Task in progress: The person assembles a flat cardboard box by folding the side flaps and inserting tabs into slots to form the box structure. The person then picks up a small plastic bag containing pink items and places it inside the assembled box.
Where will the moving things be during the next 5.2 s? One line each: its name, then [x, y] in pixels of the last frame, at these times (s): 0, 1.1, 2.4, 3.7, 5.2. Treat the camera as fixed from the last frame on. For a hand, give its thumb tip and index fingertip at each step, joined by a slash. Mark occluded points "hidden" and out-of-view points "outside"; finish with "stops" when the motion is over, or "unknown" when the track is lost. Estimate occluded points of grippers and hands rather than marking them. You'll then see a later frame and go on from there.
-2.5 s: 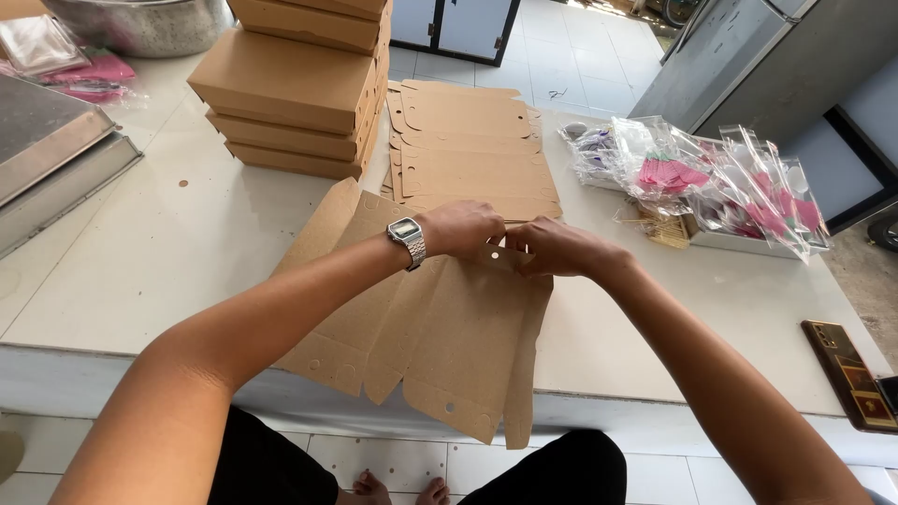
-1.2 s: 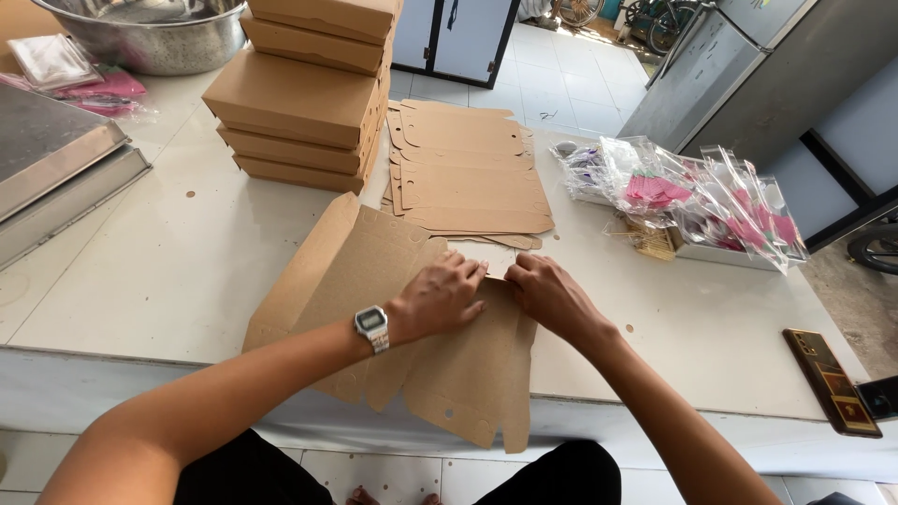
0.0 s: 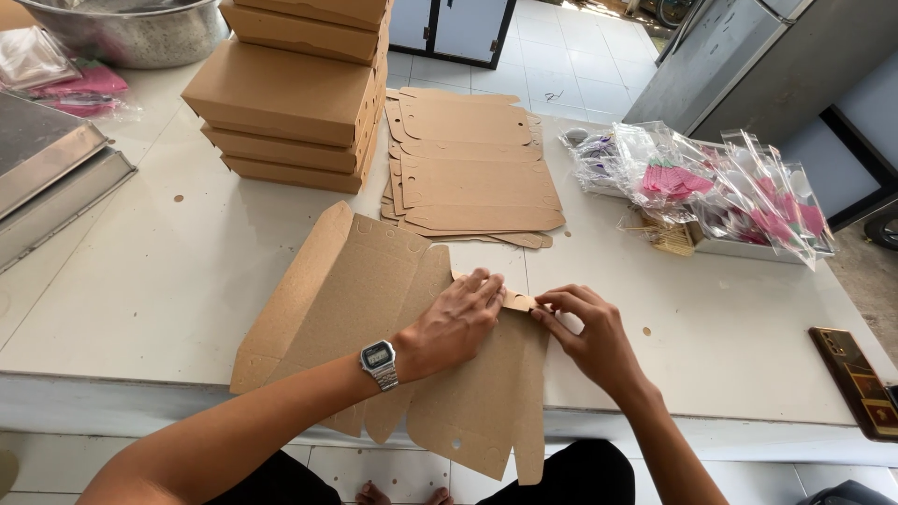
flat brown cardboard box blank: [404, 334] [398, 336] [405, 329] [387, 364] [404, 362]
left hand: [488, 315]/[499, 298] [505, 331]/[510, 301] [493, 329]/[494, 295] [479, 297]/[476, 286] [495, 300]/[487, 291]
right hand: [537, 314]/[533, 300] [512, 319]/[518, 301] [499, 313]/[514, 296] [494, 306]/[492, 304] [502, 286]/[502, 301]

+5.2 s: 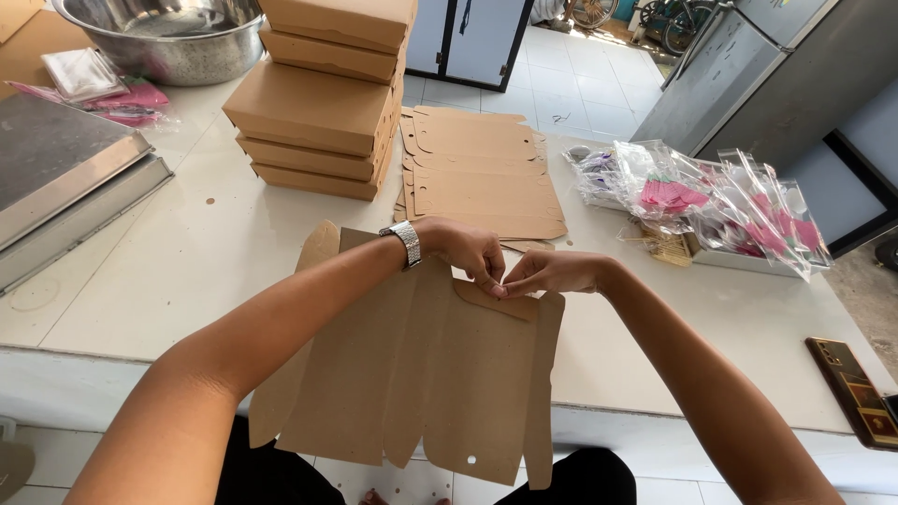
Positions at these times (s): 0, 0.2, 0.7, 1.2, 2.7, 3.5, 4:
flat brown cardboard box blank: [414, 358] [410, 350] [411, 356] [416, 352] [483, 328] [471, 348] [472, 339]
left hand: [500, 300]/[494, 292] [490, 290]/[491, 284] [493, 276]/[488, 279] [508, 265]/[505, 271] [460, 247]/[464, 235] [451, 288]/[443, 259] [438, 301]/[455, 253]
right hand: [508, 289]/[507, 304] [538, 239]/[516, 277] [520, 275]/[522, 276] [523, 270]/[525, 271] [579, 238]/[578, 233] [587, 264]/[589, 248] [469, 305]/[463, 252]

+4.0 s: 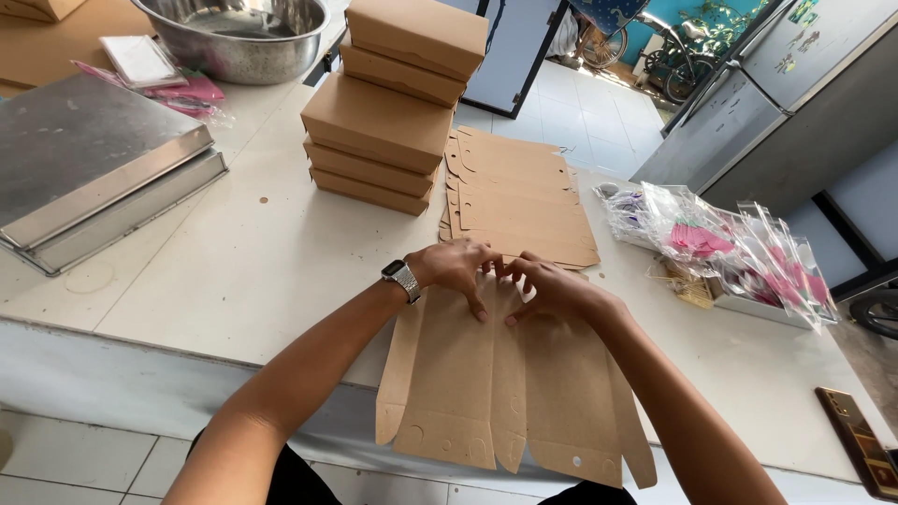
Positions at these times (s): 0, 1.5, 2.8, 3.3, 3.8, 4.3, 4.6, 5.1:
flat brown cardboard box blank: [509, 365] [501, 379] [499, 382] [492, 387] [505, 389] stops
left hand: [481, 324]/[495, 278] [489, 326]/[501, 282] [490, 328]/[500, 283] [504, 311]/[503, 319] [505, 348]/[516, 317] [550, 379]/[527, 325] [545, 381]/[535, 324] [552, 383]/[537, 323]
right hand: [510, 330]/[505, 278] [525, 326]/[518, 292] [522, 315]/[515, 308] [515, 371]/[517, 323] [518, 374]/[516, 326] [608, 253]/[601, 259] [621, 259]/[615, 264] [616, 265]/[611, 275]

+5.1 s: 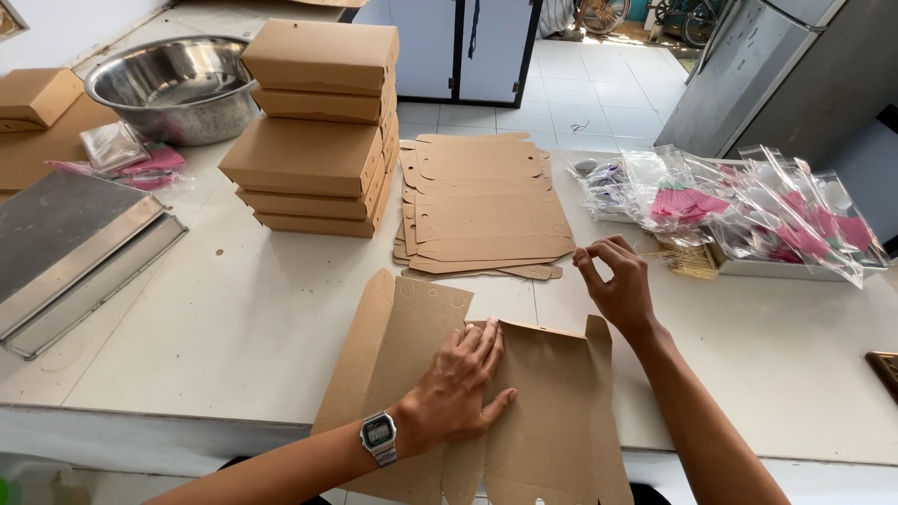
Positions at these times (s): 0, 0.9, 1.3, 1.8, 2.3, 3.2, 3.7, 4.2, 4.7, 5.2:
flat brown cardboard box blank: [474, 403] [468, 402] [466, 399] [486, 390] [483, 398] [501, 389] [501, 396] stops
left hand: [520, 394]/[501, 331] [499, 361]/[490, 333] [468, 343]/[491, 309] [429, 325]/[428, 279] [417, 307]/[420, 276] [408, 313]/[423, 279] [425, 316]/[438, 290] [429, 311]/[436, 296] stops
right hand: [579, 253]/[576, 265] [573, 255]/[571, 271] [581, 252]/[574, 268] [531, 308]/[527, 307] [446, 329]/[452, 282] [475, 318]/[478, 303] [481, 313]/[478, 299] [474, 316]/[469, 304] [478, 313]/[474, 307] [479, 322]/[478, 311]

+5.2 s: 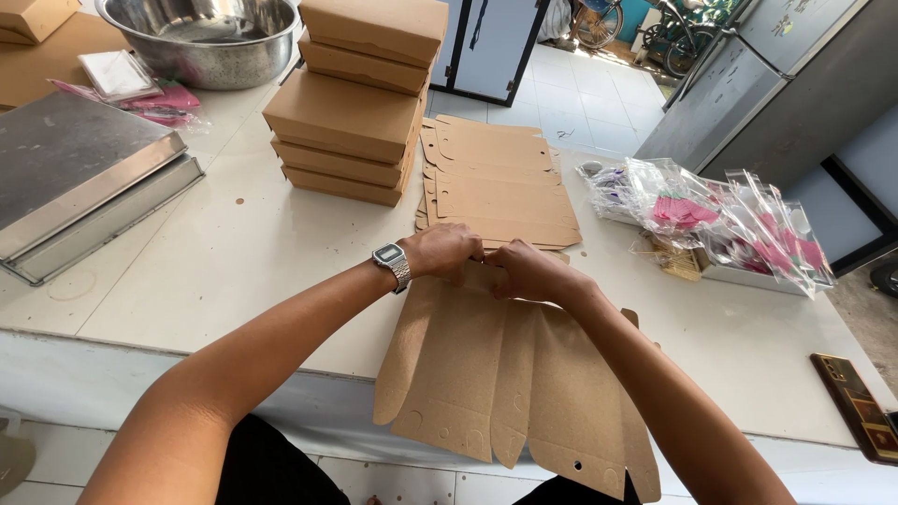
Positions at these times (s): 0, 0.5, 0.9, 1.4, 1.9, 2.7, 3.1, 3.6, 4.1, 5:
flat brown cardboard box blank: [514, 365] [511, 365] [509, 368] [505, 370] [504, 374] [510, 374] [518, 385] [532, 379] [523, 380] [537, 354]
left hand: [454, 277]/[463, 271] [473, 287]/[478, 273] [462, 278]/[465, 279] [465, 288]/[463, 288] [455, 313]/[465, 297] [478, 310]/[476, 293] [491, 310]/[486, 301] [473, 309]/[474, 300] [483, 310]/[485, 302] [454, 279]/[462, 252]
right hand: [503, 295]/[501, 285] [489, 293]/[494, 283] [502, 294]/[504, 293] [499, 296]/[503, 293] [475, 351]/[492, 305] [493, 305]/[494, 299] [494, 310]/[496, 308] [491, 308]/[494, 307] [496, 311]/[501, 309] [486, 321]/[484, 285]

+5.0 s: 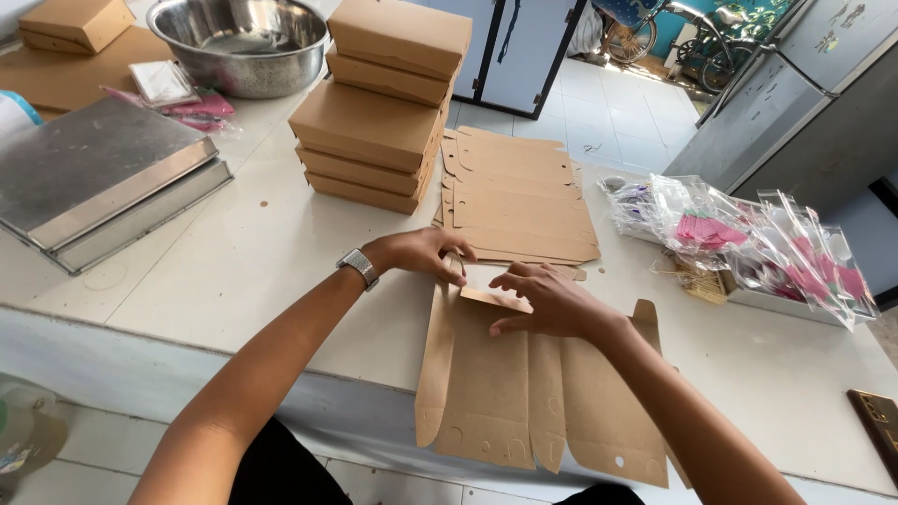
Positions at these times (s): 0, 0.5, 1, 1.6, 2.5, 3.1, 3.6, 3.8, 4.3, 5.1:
flat brown cardboard box blank: [544, 368] [544, 372] [546, 367] [548, 369] [547, 368] [546, 371] [540, 372] [550, 352] [549, 356] [544, 314]
left hand: [464, 287]/[474, 261] [455, 289]/[459, 252] [435, 279]/[453, 259] [455, 276]/[459, 277] [446, 280]/[451, 289] [453, 314]/[451, 289] [443, 278]/[442, 281] [443, 286]/[430, 269] [459, 277]/[429, 272] [469, 233]/[436, 240]
right hand: [493, 331]/[494, 294] [495, 282]/[482, 250] [475, 296]/[474, 280] [478, 305]/[469, 281] [467, 304]/[466, 297] [574, 330]/[557, 303] [694, 325]/[687, 320] [674, 325]/[660, 329] stops

